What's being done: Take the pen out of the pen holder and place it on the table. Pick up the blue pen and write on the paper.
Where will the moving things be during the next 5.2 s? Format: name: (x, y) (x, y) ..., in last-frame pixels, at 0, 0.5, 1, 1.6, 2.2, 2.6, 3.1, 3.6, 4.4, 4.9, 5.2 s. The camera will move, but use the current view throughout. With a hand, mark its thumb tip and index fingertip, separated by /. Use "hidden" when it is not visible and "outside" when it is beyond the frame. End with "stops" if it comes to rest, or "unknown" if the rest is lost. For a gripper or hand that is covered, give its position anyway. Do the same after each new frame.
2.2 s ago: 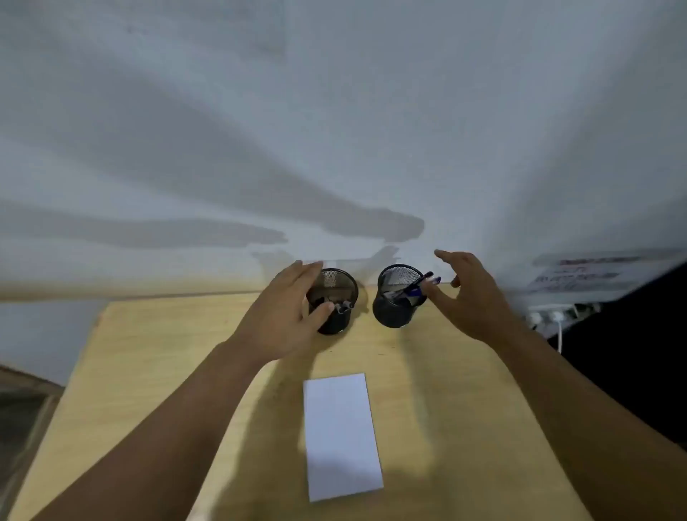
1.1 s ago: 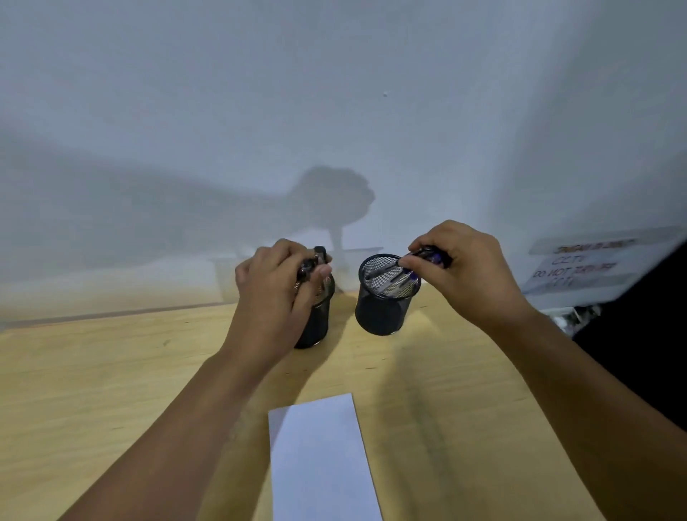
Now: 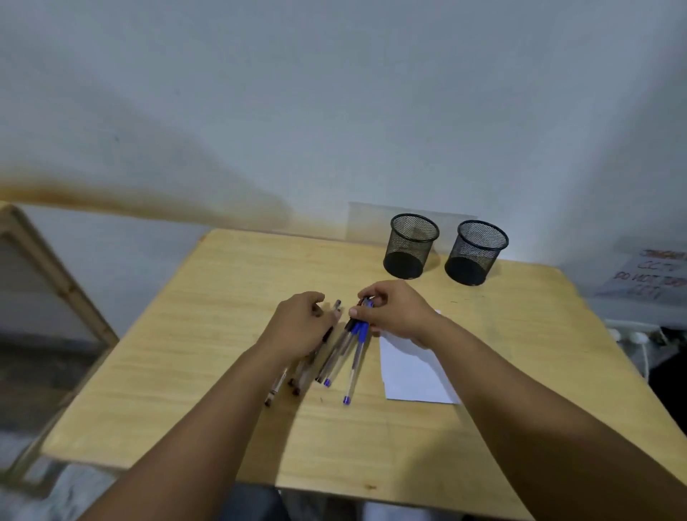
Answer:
blue gel pen: (359, 354) (352, 353) (387, 349) (437, 316) (440, 344) (437, 360) (463, 319) (436, 298) stops
blue gel pen: (348, 344) (360, 304) stops
black gel pen: (338, 346) (345, 320) stops
bunch of three black pens: (301, 360) (318, 348) (310, 344) stops
blue pen cap: (367, 306) (356, 316) (361, 315) (412, 309) (365, 316) stops
left hand: (341, 307)/(326, 296) (341, 338)/(331, 299) (356, 317)/(365, 295) (413, 306)/(414, 306) (367, 312)/(368, 304) (408, 373)/(395, 337) (414, 390)/(401, 342) (412, 392)/(398, 348) stops
right hand: (349, 314)/(357, 301) (352, 330)/(356, 315) (371, 329)/(373, 309) (416, 310)/(418, 315) (433, 318)/(433, 299) (426, 338)/(425, 321) (443, 307)/(439, 294) (411, 291)/(403, 283) (409, 301)/(413, 303) stops

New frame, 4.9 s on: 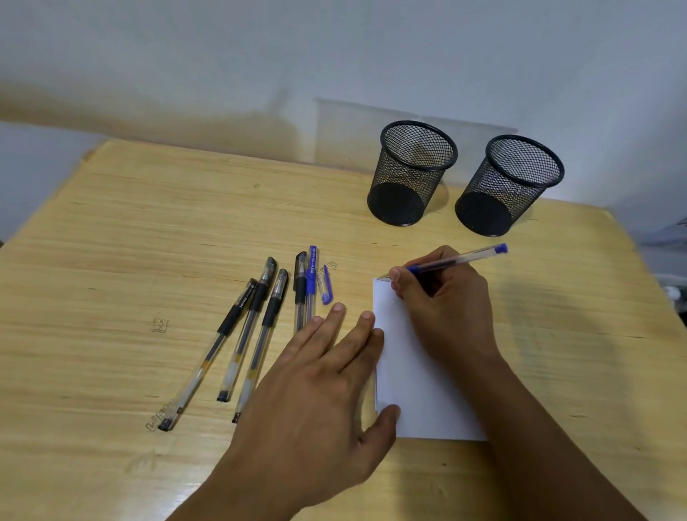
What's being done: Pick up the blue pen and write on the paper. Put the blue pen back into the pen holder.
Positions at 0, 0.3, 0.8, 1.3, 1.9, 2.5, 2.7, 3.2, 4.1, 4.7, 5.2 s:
blue gel pen: (445, 262) (447, 265) (449, 263) (451, 262) (456, 263) (457, 261) (465, 261) (491, 250) (572, 323) (601, 297) (606, 334)
blue pen cap: (326, 286) (326, 286) (326, 286) (326, 286) (326, 286) (326, 286) (326, 286) (326, 286) (351, 290) (436, 302) (457, 323)
left hand: (396, 406)/(378, 336) (395, 409)/(378, 336) (395, 410)/(378, 337) (396, 409)/(379, 338) (397, 410)/(378, 337) (396, 408)/(378, 334) (396, 409)/(378, 334) (398, 411)/(380, 332) (313, 297)/(320, 319) (405, 309)/(436, 303) (421, 322)/(443, 300)
right hand: (396, 268)/(405, 268) (396, 272)/(404, 274) (398, 270)/(407, 271) (401, 268)/(409, 270) (404, 270)/(414, 271) (403, 268)/(414, 271) (413, 265)/(422, 269) (436, 252)/(437, 255) (490, 315)/(494, 315) (484, 295)/(504, 293) (494, 319)/(502, 311)

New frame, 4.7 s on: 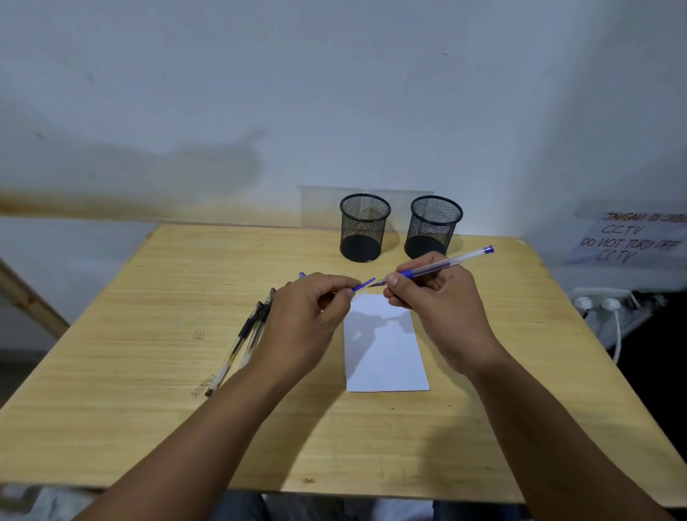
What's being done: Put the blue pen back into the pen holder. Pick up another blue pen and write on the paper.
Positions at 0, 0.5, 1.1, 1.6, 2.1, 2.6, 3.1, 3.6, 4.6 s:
blue gel pen: (435, 266) (434, 281) (439, 309) (430, 333) (425, 236) (394, 206) (361, 222) (369, 215) (369, 215)
blue gel pen: (303, 276) (303, 276) (303, 276) (303, 276) (303, 276) (303, 276) (303, 276) (288, 307) (334, 275)
blue pen cap: (363, 286) (370, 291) (373, 317) (369, 337) (381, 265) (385, 238) (388, 216) (390, 197) (390, 197)
blue pen cap: (303, 276) (303, 276) (303, 276) (303, 276) (303, 276) (303, 276) (303, 276) (299, 281) (328, 274)
left hand: (346, 292)/(362, 286) (351, 294)/(362, 282) (353, 322)/(365, 306) (350, 344)/(359, 329) (369, 270)/(363, 248) (366, 239)/(331, 215) (351, 238)/(335, 221) (296, 272)/(300, 258) (329, 275)/(333, 271)
right hand: (388, 279)/(398, 276) (390, 288)/(395, 284) (389, 320)/(396, 315) (379, 341)/(380, 332) (397, 250)/(391, 243) (410, 212)/(404, 214) (366, 205)/(367, 205) (306, 283)/(311, 286) (342, 283)/(339, 276)

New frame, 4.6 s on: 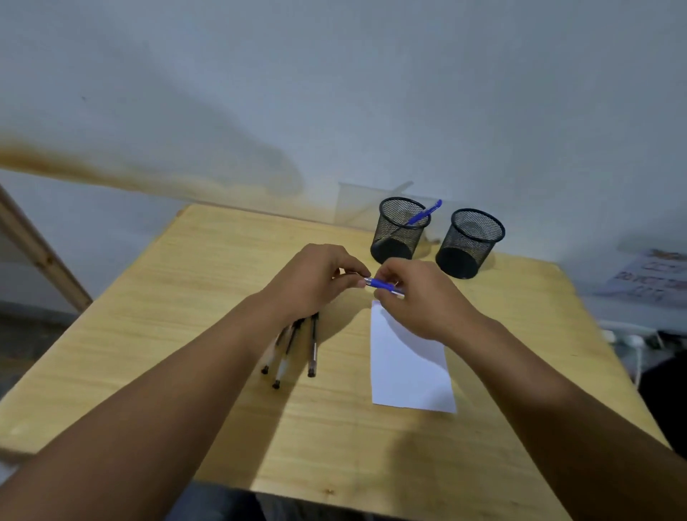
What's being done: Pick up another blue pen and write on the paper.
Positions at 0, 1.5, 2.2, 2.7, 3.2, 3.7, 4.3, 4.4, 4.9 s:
blue gel pen: (386, 288) (425, 303) (427, 279) (425, 278) (422, 279) (423, 279) (428, 280) stops
blue pen cap: (365, 280) (332, 283) stops
left hand: (365, 281)/(370, 277) (390, 343)/(375, 296) (394, 353)/(376, 301) (394, 353)/(376, 298) stops
right hand: (377, 291)/(375, 283) (408, 310)/(406, 291) (398, 297)/(405, 293) (398, 295)/(404, 298) (396, 296)/(402, 299) (398, 295)/(404, 298) (402, 295)/(408, 298) stops

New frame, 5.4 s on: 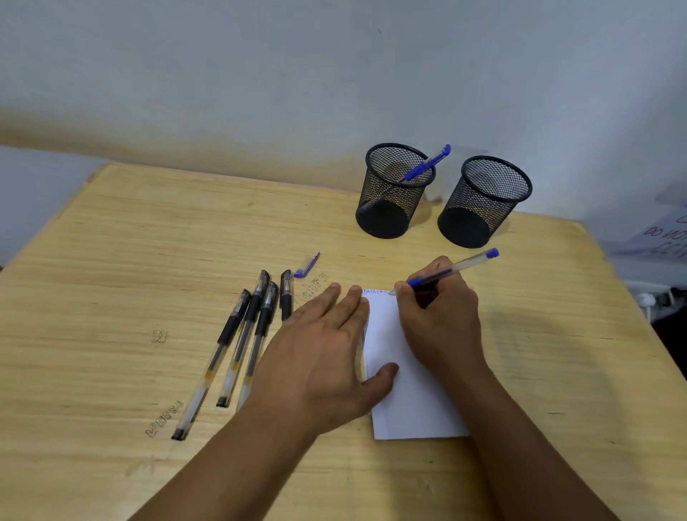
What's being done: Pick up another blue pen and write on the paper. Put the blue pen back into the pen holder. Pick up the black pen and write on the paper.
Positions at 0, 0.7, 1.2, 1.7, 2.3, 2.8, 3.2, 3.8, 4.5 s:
blue gel pen: (447, 272) (461, 262) (470, 265) (493, 256) (483, 270) (507, 257) (508, 163) (418, 173) (417, 184)
black gel pen: (287, 299) (287, 299) (287, 299) (287, 299) (287, 299) (287, 299) (287, 299) (287, 299) (287, 338)
blue pen cap: (307, 266) (307, 266) (314, 262) (358, 275) (400, 273) (426, 254) (480, 233) (465, 199) (449, 163)
left hand: (397, 359)/(369, 281) (399, 361)/(370, 307) (325, 269)/(310, 252) (342, 274)/(351, 269) (387, 274)/(400, 271) (415, 255)/(428, 250) (408, 223)/(381, 186) (387, 205)/(372, 188) (295, 264)/(299, 253)
right hand: (400, 280)/(409, 281) (413, 273)/(417, 270) (416, 275)/(422, 270) (429, 261)/(434, 250) (426, 272)/(427, 264) (459, 255)/(455, 249) (489, 183)/(471, 180) (417, 168)/(424, 171) (322, 288)/(329, 276)

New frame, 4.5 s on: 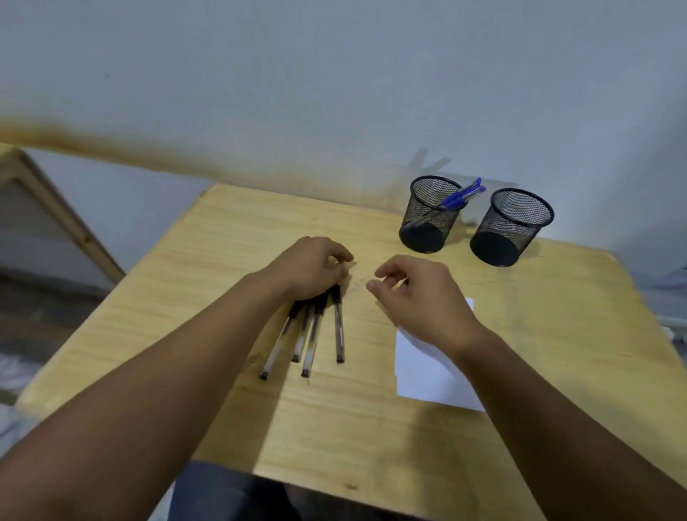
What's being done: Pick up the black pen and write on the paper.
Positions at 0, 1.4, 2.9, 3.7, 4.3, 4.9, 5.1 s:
black gel pen: (338, 320) (449, 299) (471, 329) (484, 277) (480, 281) (483, 282) (501, 281)
black pen cap: hidden (427, 292) (365, 275) stops
left hand: (348, 265)/(351, 258) (429, 287)/(438, 285) (418, 350)/(400, 294) (419, 352)/(406, 289) (425, 343)/(409, 282) stops
right hand: (369, 281)/(374, 274) (432, 297)/(435, 297) (477, 300)/(468, 277) (443, 284)/(447, 282) (439, 285)/(443, 287) (442, 288)/(444, 287) (459, 284)/(463, 279)

